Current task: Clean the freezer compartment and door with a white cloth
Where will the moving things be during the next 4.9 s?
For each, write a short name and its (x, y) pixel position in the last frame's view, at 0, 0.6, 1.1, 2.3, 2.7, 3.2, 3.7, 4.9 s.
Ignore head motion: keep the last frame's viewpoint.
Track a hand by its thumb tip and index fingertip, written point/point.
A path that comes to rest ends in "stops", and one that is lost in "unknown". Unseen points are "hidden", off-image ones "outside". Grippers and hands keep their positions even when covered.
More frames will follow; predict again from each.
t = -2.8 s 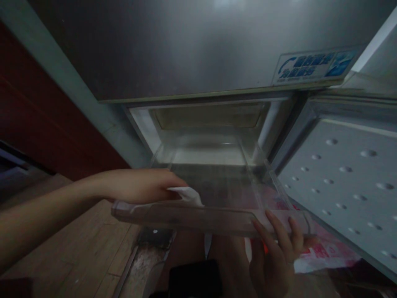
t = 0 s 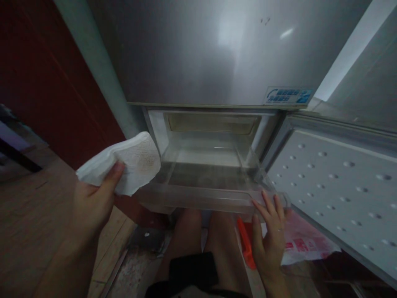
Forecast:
white cloth: (123, 163) (146, 191) (149, 188) (255, 205) (157, 194) (213, 199) (262, 204) (280, 206)
left hand: (120, 163)/(124, 156) (138, 206)/(157, 185) (147, 206)/(161, 179) (257, 217)/(269, 200) (149, 215)/(167, 187) (208, 212)/(224, 189) (271, 219)/(283, 201) (282, 219)/(291, 200)
right hand: (254, 217)/(250, 203) (263, 222)/(257, 206) (268, 219)/(285, 199) (257, 230)/(279, 213) (259, 231)/(281, 213) (259, 230)/(281, 213) (258, 232)/(276, 213) (257, 231)/(271, 212)

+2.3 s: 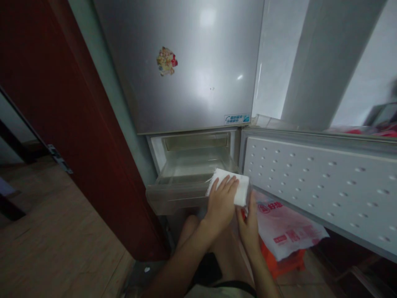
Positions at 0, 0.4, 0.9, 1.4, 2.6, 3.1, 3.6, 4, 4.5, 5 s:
white cloth: (230, 187) (162, 191) (203, 189) (234, 186) (246, 185) (206, 188) (149, 191) (174, 192) (222, 190) (245, 188)
left hand: (231, 193)/(239, 182) (157, 208)/(169, 185) (200, 198)/(209, 181) (240, 193)/(246, 181) (247, 192)/(252, 180) (200, 200)/(213, 183) (148, 206)/(155, 182) (173, 207)/(181, 183) (228, 197)/(233, 181) (255, 196)/(258, 184)

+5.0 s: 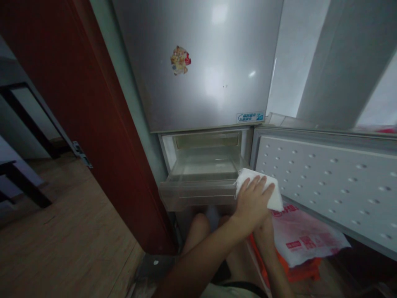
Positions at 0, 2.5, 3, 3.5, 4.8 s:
white cloth: (259, 189) (169, 202) (224, 200) (261, 203) (257, 203)
left hand: (270, 197)/(273, 185) (175, 208)/(174, 194) (226, 206)/(235, 195) (265, 213)/(272, 204) (260, 212)/(267, 206)

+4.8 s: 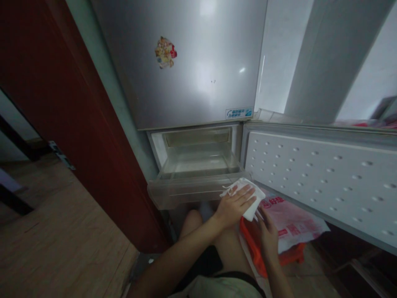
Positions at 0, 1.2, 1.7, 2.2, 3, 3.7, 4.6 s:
white cloth: (246, 197) (248, 211) (220, 199) (158, 199) (166, 211) stops
left hand: (248, 206)/(255, 199) (252, 222)/(257, 216) (220, 207)/(230, 199) (160, 205)/(161, 191) (171, 211)/(174, 211) (167, 208)/(168, 213) (162, 206)/(162, 206)

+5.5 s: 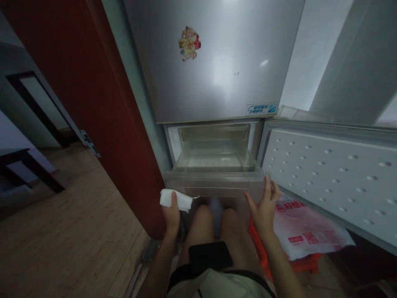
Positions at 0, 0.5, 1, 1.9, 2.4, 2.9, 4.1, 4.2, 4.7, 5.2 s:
white cloth: (176, 199) (178, 210) (216, 195) (201, 188) (201, 188) (199, 191) (201, 187) (200, 187) (230, 189) (199, 188)
left hand: (174, 191)/(173, 193) (179, 201)/(179, 205) (211, 190)/(213, 184) (198, 191)/(199, 179) (203, 190)/(201, 180) (199, 192)/(197, 182) (201, 191)/(202, 181) (201, 190)/(202, 181) (231, 191)/(228, 179) (204, 191)/(204, 181)

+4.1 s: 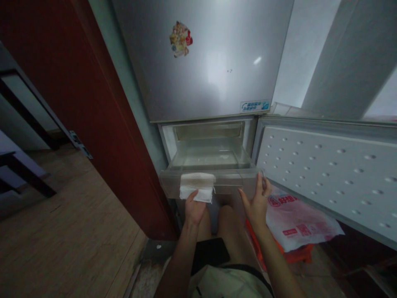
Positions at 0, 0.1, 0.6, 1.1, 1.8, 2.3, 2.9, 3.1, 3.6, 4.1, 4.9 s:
white cloth: (197, 186) (196, 186) (225, 186) (195, 187) (222, 187) (199, 187) (219, 188) (194, 188) (194, 191) (197, 193) (225, 186)
left hand: (197, 189)/(198, 180) (197, 189)/(198, 180) (227, 189)/(224, 177) (200, 190)/(199, 180) (224, 190)/(222, 179) (202, 189)/(200, 177) (219, 190)/(218, 179) (197, 190)/(197, 180) (194, 192)/(195, 182) (196, 195)/(196, 184) (228, 188)/(225, 177)

